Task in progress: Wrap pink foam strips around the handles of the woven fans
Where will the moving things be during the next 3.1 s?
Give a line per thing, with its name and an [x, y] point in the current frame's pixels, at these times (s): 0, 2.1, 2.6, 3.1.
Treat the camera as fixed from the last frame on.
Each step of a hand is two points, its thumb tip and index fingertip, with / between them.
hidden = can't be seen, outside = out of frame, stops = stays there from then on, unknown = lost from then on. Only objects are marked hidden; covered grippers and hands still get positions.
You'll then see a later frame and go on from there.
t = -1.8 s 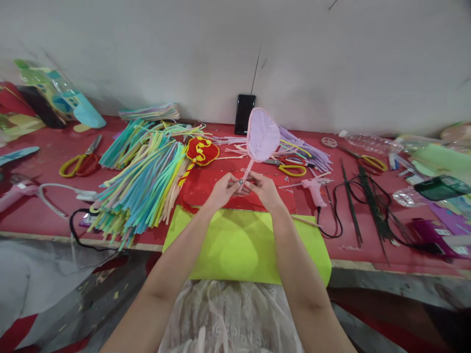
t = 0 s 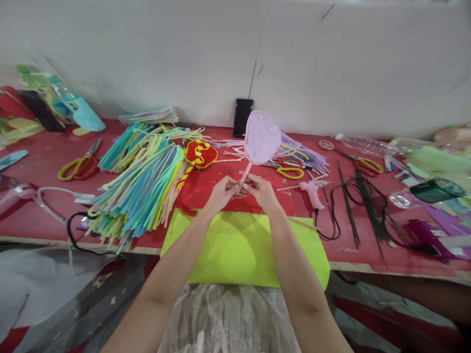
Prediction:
woven fan with pink rim: [261, 139] [231, 125] [219, 127] [216, 129]
long pink foam strip: [298, 222] [253, 183] [241, 174] [243, 173]
left hand: [242, 185]/[236, 186] [229, 176]/[233, 185] [223, 171]/[228, 182] [223, 170]/[227, 182]

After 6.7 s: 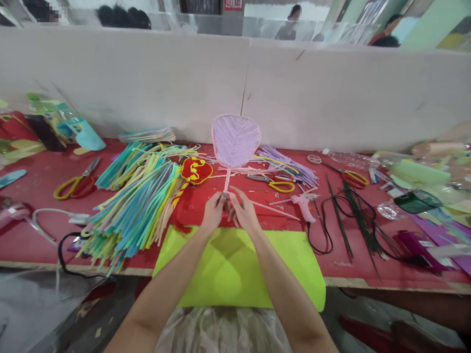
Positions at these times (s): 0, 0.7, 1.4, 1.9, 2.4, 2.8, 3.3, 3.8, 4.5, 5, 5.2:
woven fan with pink rim: [235, 142] [251, 146] [257, 148] [254, 149] [240, 149] [239, 146] [226, 143] [231, 140] [256, 147] [253, 149] [253, 150]
long pink foam strip: [274, 210] [277, 199] [277, 195] [279, 195] [280, 195] [302, 187] [272, 181] [273, 191] [282, 193] [292, 191] [300, 189]
left hand: [226, 194]/[228, 201] [235, 198]/[235, 207] [238, 201]/[238, 208] [237, 203]/[239, 201] [236, 205]/[237, 199] [234, 203]/[235, 198] [230, 199]/[230, 196] [233, 200]/[232, 198] [239, 206]/[241, 202] [240, 206]/[241, 205] [237, 201]/[237, 209]
right hand: [232, 194]/[229, 188] [236, 193]/[234, 195] [238, 194]/[236, 195] [237, 195]/[237, 197] [236, 196]/[235, 197] [237, 197]/[234, 192] [248, 192]/[242, 203] [245, 193]/[248, 191] [239, 196]/[238, 198] stops

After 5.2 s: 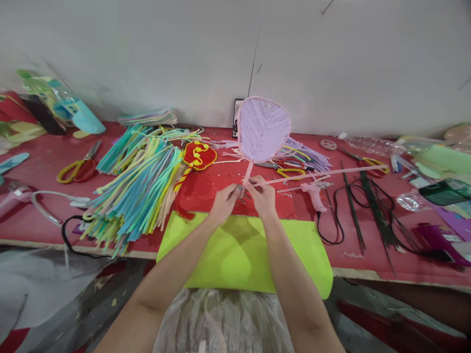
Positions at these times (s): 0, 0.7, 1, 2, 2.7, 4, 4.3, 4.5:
woven fan with pink rim: [262, 130] [271, 130] [269, 130] [270, 130] stops
long pink foam strip: [315, 175] [317, 173] [306, 174] [325, 175] [315, 175] [311, 169] stops

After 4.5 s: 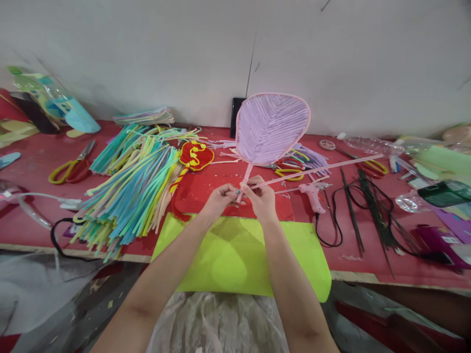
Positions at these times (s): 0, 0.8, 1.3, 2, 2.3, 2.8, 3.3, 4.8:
woven fan with pink rim: [271, 129] [269, 129] [269, 129] [273, 131] [277, 132] [275, 133] [245, 118] [236, 131]
long pink foam strip: [313, 171] [313, 167] [317, 165] [317, 164] [317, 168] [319, 168] [302, 177] [294, 140]
right hand: [243, 185]/[244, 186] [243, 186]/[244, 187] [241, 186]/[242, 188] [241, 185]/[243, 187] [241, 184]/[243, 186] [241, 182]/[244, 185] [242, 181]/[240, 183] [247, 175]/[247, 182]

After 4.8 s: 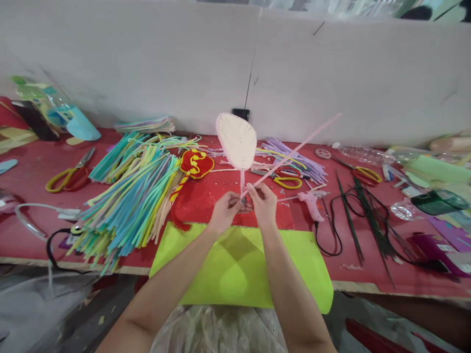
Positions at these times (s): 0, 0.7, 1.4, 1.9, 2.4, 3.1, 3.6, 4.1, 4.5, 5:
woven fan with pink rim: [237, 143] [231, 140] [234, 139] [228, 137] [235, 134] [239, 132] [243, 133] stops
long pink foam strip: [293, 153] [300, 173] [291, 160] [290, 176] [296, 179] [289, 178] [284, 178] stops

